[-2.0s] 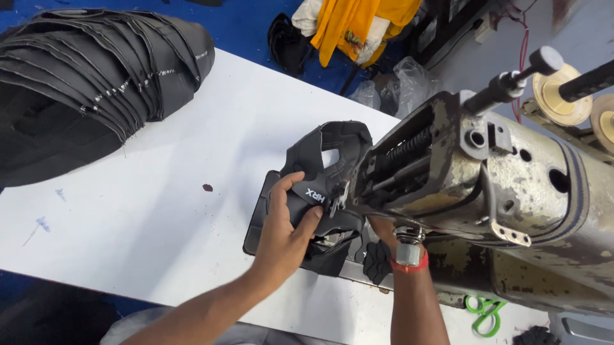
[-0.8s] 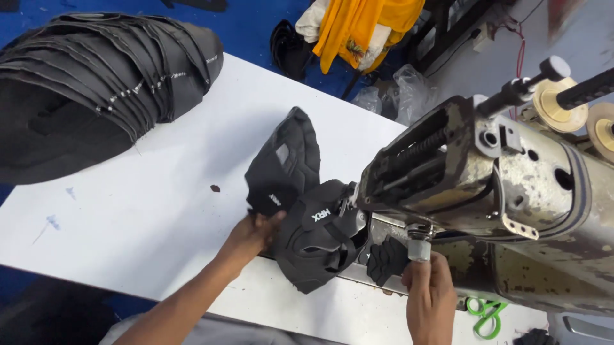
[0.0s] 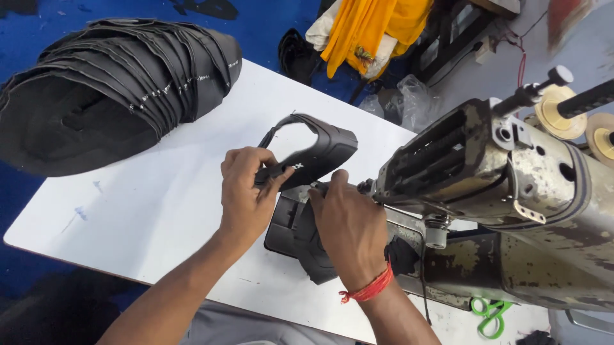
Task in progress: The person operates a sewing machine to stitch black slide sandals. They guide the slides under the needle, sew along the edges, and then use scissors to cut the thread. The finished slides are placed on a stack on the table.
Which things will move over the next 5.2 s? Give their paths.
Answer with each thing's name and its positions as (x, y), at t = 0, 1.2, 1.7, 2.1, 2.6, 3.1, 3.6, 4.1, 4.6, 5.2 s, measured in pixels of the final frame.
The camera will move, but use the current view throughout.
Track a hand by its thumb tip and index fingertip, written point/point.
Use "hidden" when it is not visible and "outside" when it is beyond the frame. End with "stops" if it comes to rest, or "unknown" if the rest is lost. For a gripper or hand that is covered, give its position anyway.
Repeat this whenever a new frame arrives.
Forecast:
black HRX shoe upper: (312, 241) (338, 225) (338, 225) (340, 227) (336, 227) (336, 226) (336, 229) (331, 226) (334, 226) (343, 229)
green-handled thread snips: hidden (402, 232) (388, 230) (395, 220) (396, 229) (394, 221) (395, 222) (388, 220) (390, 219) (415, 236)
left hand: (291, 170)/(274, 166) (340, 212)/(330, 194) (340, 207)/(327, 197) (338, 209)/(329, 197) (343, 206)/(328, 199) (340, 209)/(330, 199) (343, 208)/(329, 199) (336, 186)/(330, 195) (336, 222)/(341, 205) (350, 214)/(338, 208)
right hand: (310, 193)/(337, 199) (380, 221)/(373, 210) (387, 208)/(363, 215) (374, 208)/(365, 224) (370, 217)/(364, 224) (372, 215)/(361, 212) (377, 207)/(369, 230) (358, 223)/(376, 233) (359, 222)/(373, 232) (395, 219)/(391, 213)

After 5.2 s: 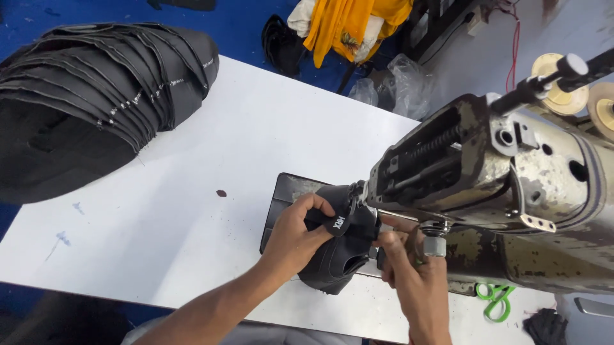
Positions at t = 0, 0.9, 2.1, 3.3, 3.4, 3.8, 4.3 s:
black HRX shoe upper: (336, 240) (332, 236) (332, 234) (332, 229) (328, 226) (332, 224) (338, 219)
green-handled thread snips: (413, 245) (398, 237) (398, 239) (389, 226) (386, 227) (387, 229) (392, 223)
left hand: (341, 225)/(329, 217) (342, 221)/(327, 212) (339, 220)/(326, 211) (326, 197)/(334, 204) (334, 206)/(333, 204) (338, 212)/(335, 211) (338, 205)/(336, 199)
right hand: (391, 229)/(386, 220) (366, 232)/(362, 224) (370, 230)/(371, 219) (353, 222)/(363, 206) (352, 223)/(362, 206) (353, 223)/(364, 209) (357, 216)/(372, 204)

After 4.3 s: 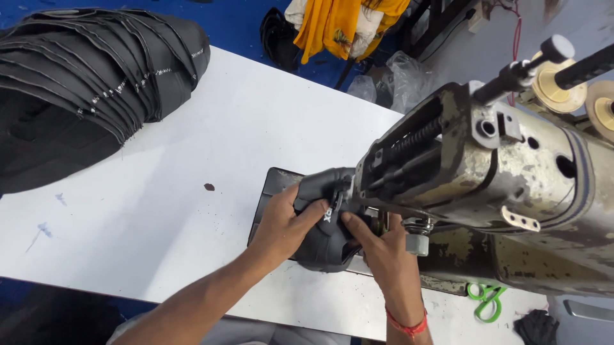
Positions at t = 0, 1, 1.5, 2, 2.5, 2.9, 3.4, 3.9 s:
black HRX shoe upper: (328, 218) (328, 212) (327, 203) (323, 186) (326, 183) (326, 184) (317, 191) (321, 212)
green-handled thread snips: (384, 223) (355, 282) (336, 278) (347, 252) (343, 253) (339, 257) (365, 253) (344, 267)
left hand: (327, 205)/(327, 199) (326, 226)/(324, 194) (327, 216)/(326, 171) (328, 205)/(326, 161) (327, 198)/(313, 150) (327, 198)/(324, 161) (312, 181)/(302, 205) (327, 184)/(328, 152)
right hand: (347, 216)/(364, 204) (331, 265)/(348, 239) (319, 261)/(340, 232) (339, 238)/(351, 205) (336, 239)/(348, 207) (331, 240)/(348, 207) (349, 243)/(359, 210) (343, 249)/(338, 219)

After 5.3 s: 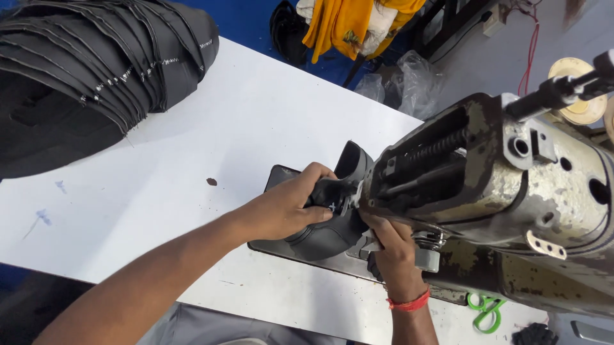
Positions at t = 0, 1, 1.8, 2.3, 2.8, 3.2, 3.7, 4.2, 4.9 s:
black HRX shoe upper: (331, 211) (326, 175) stops
black shoe upper with strap: hidden hidden (49, 121) (104, 163) (171, 213) (215, 214) (326, 317) (332, 312) (320, 315)
black HRX logo patch: hidden hidden hidden (413, 261) (394, 279) (369, 308) outside outside outside
green-handled thread snips: hidden (371, 237) (422, 273) (451, 293) (422, 314) (393, 323) (420, 340) outside (381, 341)
left hand: (331, 215)/(332, 182) (354, 171)/(374, 155) (0, 107)/outside unknown
right hand: (374, 226)/(363, 211) (370, 230)/(371, 213) (395, 258)/(401, 252) (438, 270)/(438, 263) (405, 293)/(404, 285) (379, 309)/(383, 296) (380, 328)/(374, 324) (341, 339)/(364, 324) (349, 326)/(369, 315)

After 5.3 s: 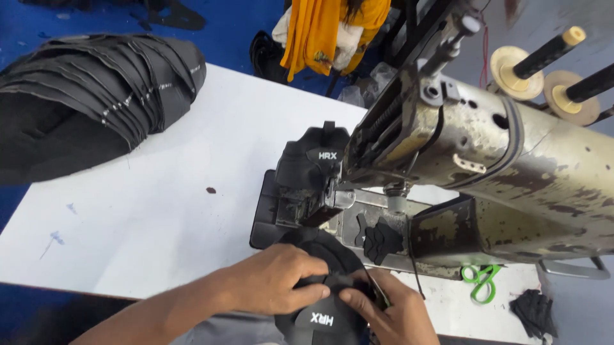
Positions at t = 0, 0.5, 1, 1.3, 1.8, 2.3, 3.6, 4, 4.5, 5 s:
black shoe upper with strap: (321, 283) (322, 279) (319, 278) (320, 279) (322, 280) (325, 280) (320, 272) (318, 231) (320, 210) (321, 211)
black HRX logo patch: (323, 313) (324, 311) (322, 308) (323, 309) (323, 303) (327, 299) (319, 282) (318, 230) (320, 207) (320, 207)
green-handled thread snips: (378, 293) (380, 288) (379, 285) (379, 286) (382, 287) (388, 283) (379, 264) (374, 216) hidden hidden
left hand: (325, 292)/(305, 285) (326, 291)/(307, 287) (324, 289)/(307, 284) (324, 290)/(305, 284) (323, 285)/(304, 283) (327, 278)/(311, 279) (316, 260)/(303, 260) (316, 210)/(311, 215) (317, 191)/(314, 199) (316, 190)/(319, 194)
right hand: (342, 287)/(354, 270) (343, 287)/(356, 276) (343, 285)/(355, 272) (342, 285)/(356, 272) (341, 294)/(360, 270) (348, 281)/(366, 266) (334, 278)/(358, 258) (333, 229)/(357, 208) (334, 207)/(350, 200) (331, 203)/(349, 194)

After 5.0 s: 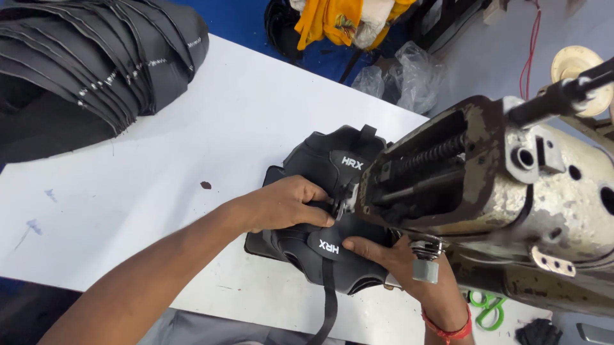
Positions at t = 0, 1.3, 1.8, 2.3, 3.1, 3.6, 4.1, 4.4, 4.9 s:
black HRX shoe upper: (334, 158) (334, 158) (334, 158) (334, 158) (334, 158) (334, 158) (320, 123) (310, 128) (282, 161)
black shoe upper with strap: (331, 247) (323, 236) (319, 235) (327, 234) (318, 216) (316, 211) (309, 205) (301, 206) (320, 242)
black HRX logo patch: (331, 242) (326, 218) (322, 212) (327, 213) (323, 196) (322, 196) (317, 196) (314, 198) (325, 217)
left hand: (329, 224)/(331, 224) (316, 204)/(317, 188) (331, 229)/(316, 177) (329, 228)/(321, 172) (324, 214)/(319, 166) (324, 217)/(296, 174) (324, 228)/(285, 182) (311, 235)/(288, 191) (293, 212)/(279, 230)
right hand: (344, 242)/(366, 228) (373, 241)/(355, 217) (363, 245)/(355, 218) (361, 227)/(367, 221) (372, 229)/(361, 210) (375, 192)/(373, 174) (362, 180)/(361, 167) (362, 174)/(360, 164) (393, 217)/(392, 207)

